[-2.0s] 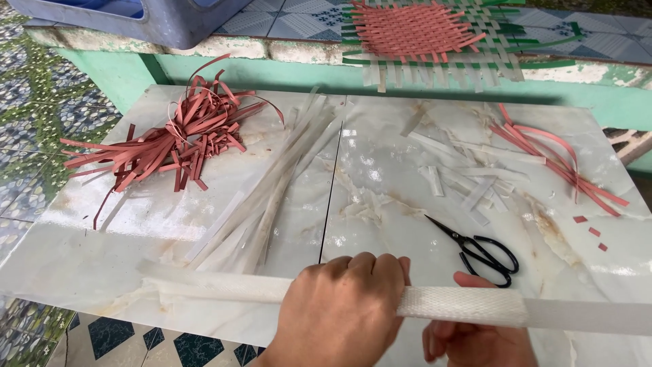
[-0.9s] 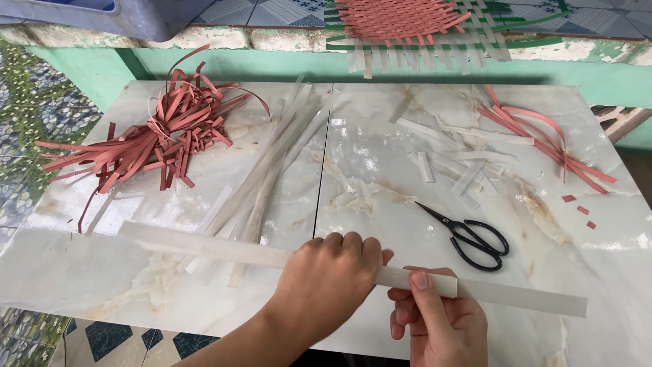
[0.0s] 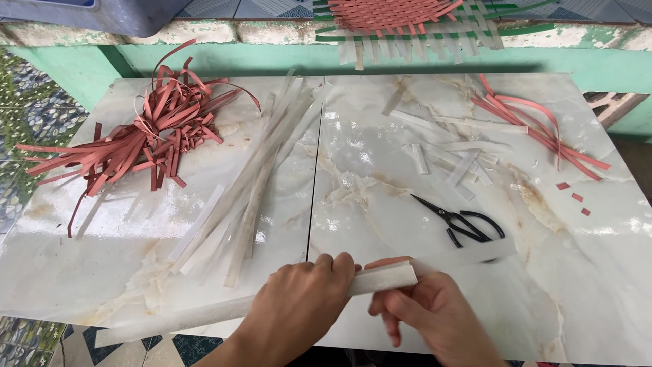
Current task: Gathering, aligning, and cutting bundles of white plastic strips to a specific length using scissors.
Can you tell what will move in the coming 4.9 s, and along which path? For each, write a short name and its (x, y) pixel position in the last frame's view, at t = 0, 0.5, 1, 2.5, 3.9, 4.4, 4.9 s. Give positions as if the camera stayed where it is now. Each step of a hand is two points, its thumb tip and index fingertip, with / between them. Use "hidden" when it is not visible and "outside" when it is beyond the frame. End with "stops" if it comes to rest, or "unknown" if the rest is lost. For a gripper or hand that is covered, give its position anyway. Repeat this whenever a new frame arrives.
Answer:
bundle of white plastic strips: (267, 303) (282, 271) (287, 260) (299, 261) (348, 216) (404, 230) (408, 240)
black scissors: (458, 221) (457, 223) (446, 310) (442, 291) (458, 224) (462, 235) (462, 235)
left hand: (327, 278)/(327, 285) (344, 251)/(329, 262) (350, 240)/(332, 244) (364, 247)/(352, 257) (394, 188)/(365, 206) (434, 191)/(409, 234) (409, 192)/(408, 239)
right hand: (386, 292)/(362, 274) (464, 236)/(483, 249) (465, 336)/(439, 336) (426, 299)/(443, 330) (461, 231)/(467, 217) unknown

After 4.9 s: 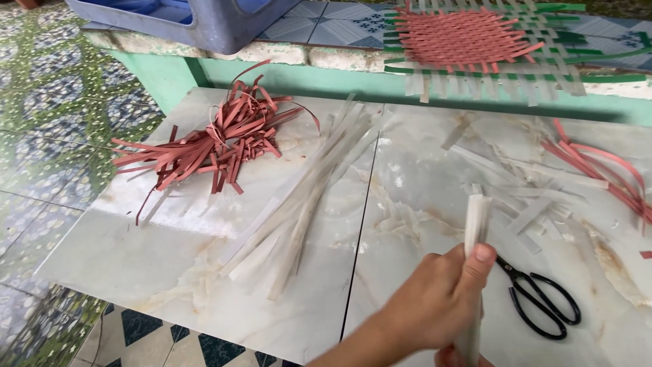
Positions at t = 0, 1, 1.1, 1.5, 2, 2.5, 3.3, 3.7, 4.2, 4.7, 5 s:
bundle of white plastic strips: (470, 291) (515, 302) (518, 305) (533, 319) (530, 329) (531, 328) (532, 328) (530, 330) (530, 337) (531, 337) (538, 336)
long translucent white plastic strip: hidden (377, 144) (455, 170) (468, 192) (540, 225) (539, 228) (427, 217) (455, 345) (479, 233) (512, 238) (528, 243)
left hand: (488, 243)/(475, 292) (325, 227)/(344, 214) (367, 257)/(379, 249) (462, 308)/(471, 309) (505, 350)/(504, 339) (508, 364)/(499, 350) (473, 337)/(463, 333) (480, 340)/(472, 343) (486, 340)/(491, 326) (507, 363)/(511, 335) outside/(519, 340)
right hand: (390, 336)/(383, 327) (475, 332)/(473, 352) unknown

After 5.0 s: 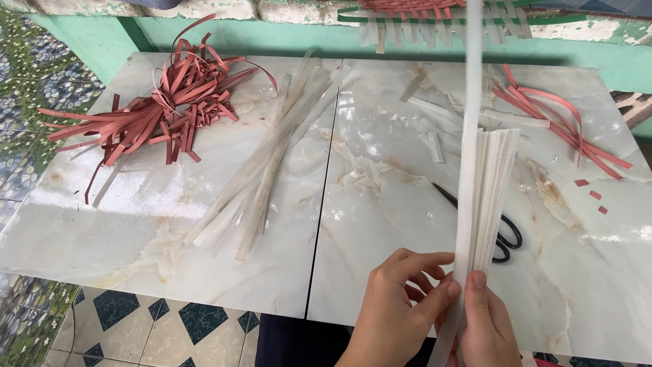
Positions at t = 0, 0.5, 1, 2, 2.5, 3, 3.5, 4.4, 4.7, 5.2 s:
bundle of white plastic strips: (479, 257) (471, 253) (518, 221) (526, 213) (503, 213) (510, 211) (509, 204) (484, 212) (478, 217) (473, 218)
long translucent white plastic strip: (468, 173) (475, 172) (543, 147) (544, 143) (514, 141) (520, 138) (521, 134) (487, 142) (485, 146) (480, 144)
left hand: (454, 284)/(459, 259) (451, 275)/(461, 248) (477, 360)/(413, 354) outside/(458, 309) (456, 365)/(465, 318) outside/(459, 330) (465, 363)/(455, 332) (463, 363)/(468, 329) outside/(459, 331) outside/(447, 327)
right hand: (479, 267)/(433, 294) (457, 261)/(439, 303) (484, 217)/(487, 279) (497, 205)/(498, 242) (480, 199)/(491, 244) (482, 190)/(491, 236) (479, 193)/(492, 246) (454, 209)/(469, 265) (446, 217)/(459, 271) (442, 220)/(459, 279)

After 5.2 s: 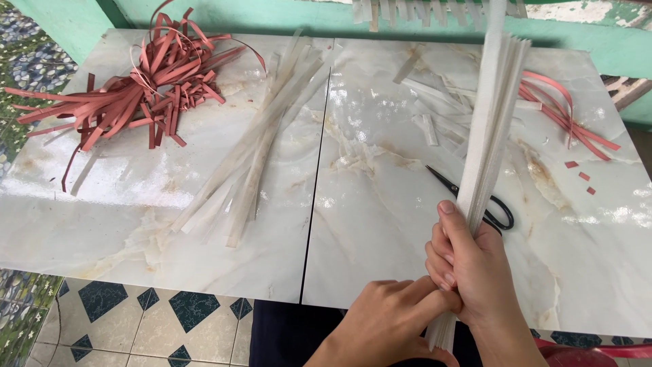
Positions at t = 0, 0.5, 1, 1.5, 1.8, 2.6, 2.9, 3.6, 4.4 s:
bundle of white plastic strips: (473, 199) (485, 199) (473, 208) (503, 180) (531, 205) (511, 210) (509, 205) (496, 196) (500, 168)
long translucent white plastic strip: (481, 122) (505, 122) (486, 126) (505, 107) (593, 164) (574, 175) (563, 171) (562, 149) (525, 85)
left hand: (463, 358)/(445, 307) (459, 363)/(417, 306) (454, 347)/outside (448, 307)/(446, 294) (430, 276)/(416, 274) (424, 269)/(420, 250) (436, 264)/(418, 254) (421, 257)/(404, 253) (434, 293)/(408, 298)
right hand: (441, 202)/(458, 259) (456, 200)/(464, 253) (431, 220)/(447, 269) (443, 204)/(465, 255) (470, 195)/(481, 233) (441, 195)/(449, 241) (444, 185)/(454, 235) (417, 195)/(429, 239) (438, 190)/(454, 233)

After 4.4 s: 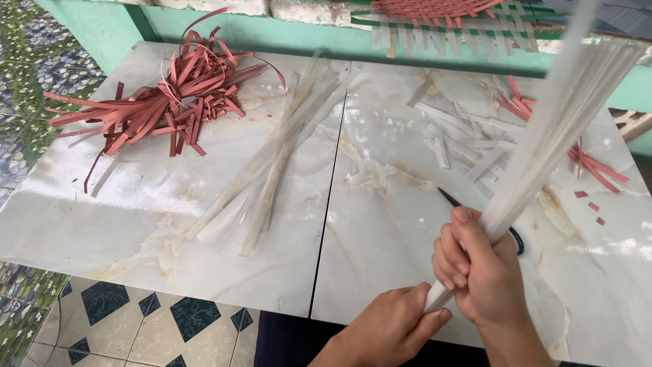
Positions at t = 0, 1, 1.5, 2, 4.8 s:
bundle of white plastic strips: (514, 194) (490, 215) (482, 214) (467, 219) (467, 305)
long translucent white plastic strip: (541, 117) (496, 149) (487, 153) (475, 154) (574, 254)
left hand: (445, 315)/(418, 318) (450, 358)/(466, 325) (439, 341)/(462, 325) outside/(454, 305) (430, 326)/(425, 307)
right hand: (454, 212)/(469, 255) (458, 199)/(480, 236) (453, 202)/(465, 239) (439, 209)/(455, 248) (536, 228)/(513, 287)

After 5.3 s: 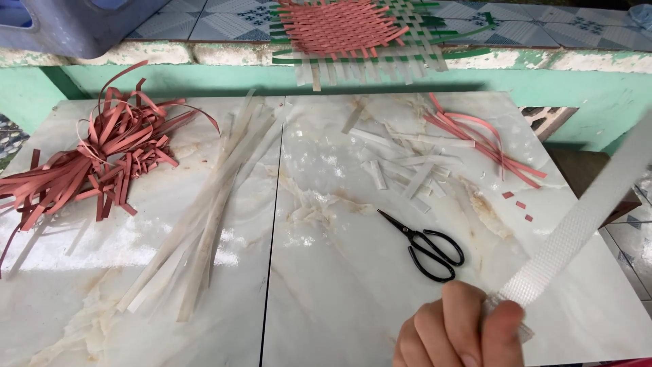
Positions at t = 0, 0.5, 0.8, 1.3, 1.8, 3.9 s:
bundle of white plastic strips: (448, 352) (392, 353) (396, 356) (389, 342) (390, 348) (280, 351)
long translucent white plastic strip: (514, 294) (488, 308) (472, 305) (470, 301) (466, 316) (348, 306)
right hand: (511, 307)/(467, 355) (456, 268)/(445, 330) (451, 279)/(435, 332) (444, 312)/(424, 313) (426, 298)/(430, 340) (536, 202)/(522, 194)

